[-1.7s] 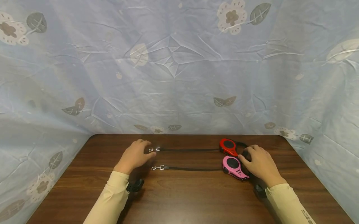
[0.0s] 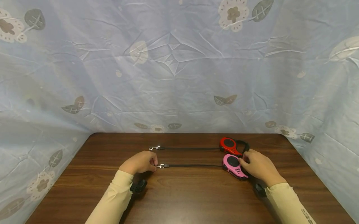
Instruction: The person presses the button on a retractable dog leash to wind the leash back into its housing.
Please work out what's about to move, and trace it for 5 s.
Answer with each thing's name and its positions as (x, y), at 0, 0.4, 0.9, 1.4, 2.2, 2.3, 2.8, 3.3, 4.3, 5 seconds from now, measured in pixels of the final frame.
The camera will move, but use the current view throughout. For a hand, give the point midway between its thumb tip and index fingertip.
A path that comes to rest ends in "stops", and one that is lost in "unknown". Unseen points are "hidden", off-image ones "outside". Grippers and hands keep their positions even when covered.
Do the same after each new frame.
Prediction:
pink retractable dog leash: (234, 164) (234, 164) (235, 164) (233, 164) (233, 163) (233, 163) (232, 163) (231, 162) (230, 161) (228, 160)
left hand: (155, 167) (155, 167) (152, 167) (152, 168) (151, 169) (151, 169) (150, 170) (152, 157) (151, 146) (149, 146)
right hand: (241, 163) (241, 163) (240, 168) (239, 172) (239, 175) (239, 175) (239, 175) (237, 174) (236, 174) (232, 171)

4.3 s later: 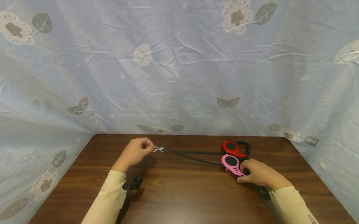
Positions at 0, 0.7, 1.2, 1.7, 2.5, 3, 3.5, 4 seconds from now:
pink retractable dog leash: (232, 164) (231, 163) (231, 161) (228, 161) (227, 155) (229, 146) (234, 138) (236, 136)
left hand: (153, 148) (152, 148) (152, 148) (152, 148) (152, 147) (151, 144) (147, 135) (147, 135)
right hand: (238, 178) (235, 174) (234, 170) (234, 165) (235, 163) (236, 160) (238, 152) (240, 150)

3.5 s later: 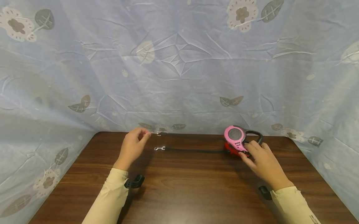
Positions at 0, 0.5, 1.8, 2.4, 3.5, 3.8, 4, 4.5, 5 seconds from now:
pink retractable dog leash: (237, 137) (239, 136) (245, 132) (244, 132) (252, 129) stops
right hand: (241, 151) (243, 150) (248, 148) (245, 147) (250, 147) (252, 148) (250, 147) stops

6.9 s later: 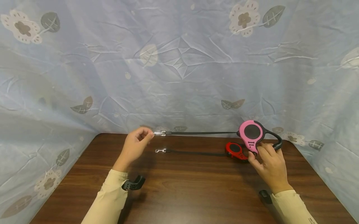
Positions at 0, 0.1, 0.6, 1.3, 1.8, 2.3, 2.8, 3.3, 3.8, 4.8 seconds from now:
pink retractable dog leash: (253, 134) (253, 134) (249, 137) (250, 136) (249, 137) (246, 138) (244, 138) (243, 138) (242, 139) (239, 140)
left hand: (153, 135) (153, 135) (154, 136) (155, 136) (156, 137) (158, 137) (158, 137) (159, 137) (161, 138) (162, 139)
right hand: (253, 151) (253, 151) (251, 151) (252, 150) (250, 150) (248, 151) (246, 152) (246, 151) (245, 151) (242, 152)

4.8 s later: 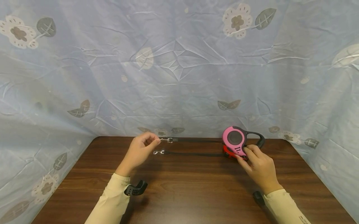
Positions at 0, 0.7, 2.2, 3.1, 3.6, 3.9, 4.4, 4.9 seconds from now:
pink retractable dog leash: (236, 140) (234, 141) (230, 142) (228, 143) (226, 144) (226, 145) (224, 145) (222, 147)
left hand: (160, 141) (161, 142) (166, 145) (168, 146) (169, 146) (169, 147) (172, 149) (174, 150)
right hand: (239, 152) (238, 153) (233, 155) (231, 156) (230, 158) (229, 157) (228, 158) (226, 159)

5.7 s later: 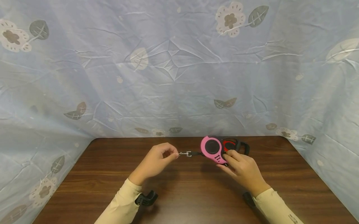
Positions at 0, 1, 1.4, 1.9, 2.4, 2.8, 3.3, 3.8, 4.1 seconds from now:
pink retractable dog leash: (214, 149) (210, 153) (210, 155) (208, 164) (206, 170) (207, 171) (205, 172) stops
left hand: (178, 155) (177, 161) (178, 162) (178, 167) (179, 172) (179, 172) (176, 172) stops
right hand: (219, 161) (216, 166) (216, 168) (217, 177) (215, 181) (215, 179) (214, 185) (214, 188) (214, 189)

